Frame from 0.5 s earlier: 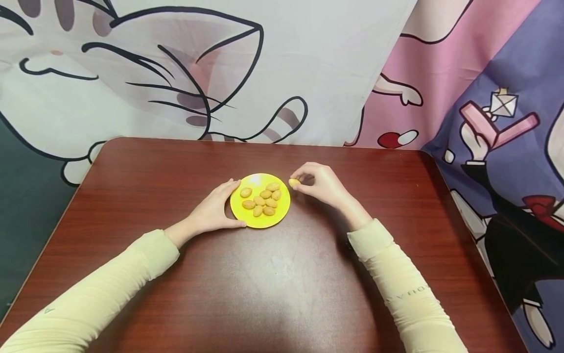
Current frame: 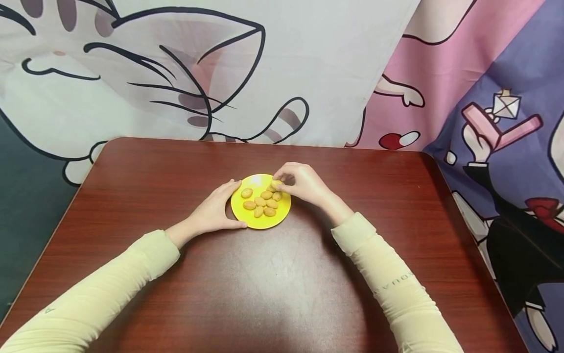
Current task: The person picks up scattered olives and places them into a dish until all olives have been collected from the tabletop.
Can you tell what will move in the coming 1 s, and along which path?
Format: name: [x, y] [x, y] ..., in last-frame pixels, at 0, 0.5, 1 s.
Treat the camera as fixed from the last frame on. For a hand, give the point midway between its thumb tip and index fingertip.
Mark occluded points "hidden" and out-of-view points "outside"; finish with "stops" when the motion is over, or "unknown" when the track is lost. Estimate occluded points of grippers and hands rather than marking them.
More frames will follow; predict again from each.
yellow olive: [277, 184] [263, 185] [258, 190]
right hand: [274, 184] [258, 185] [254, 190]

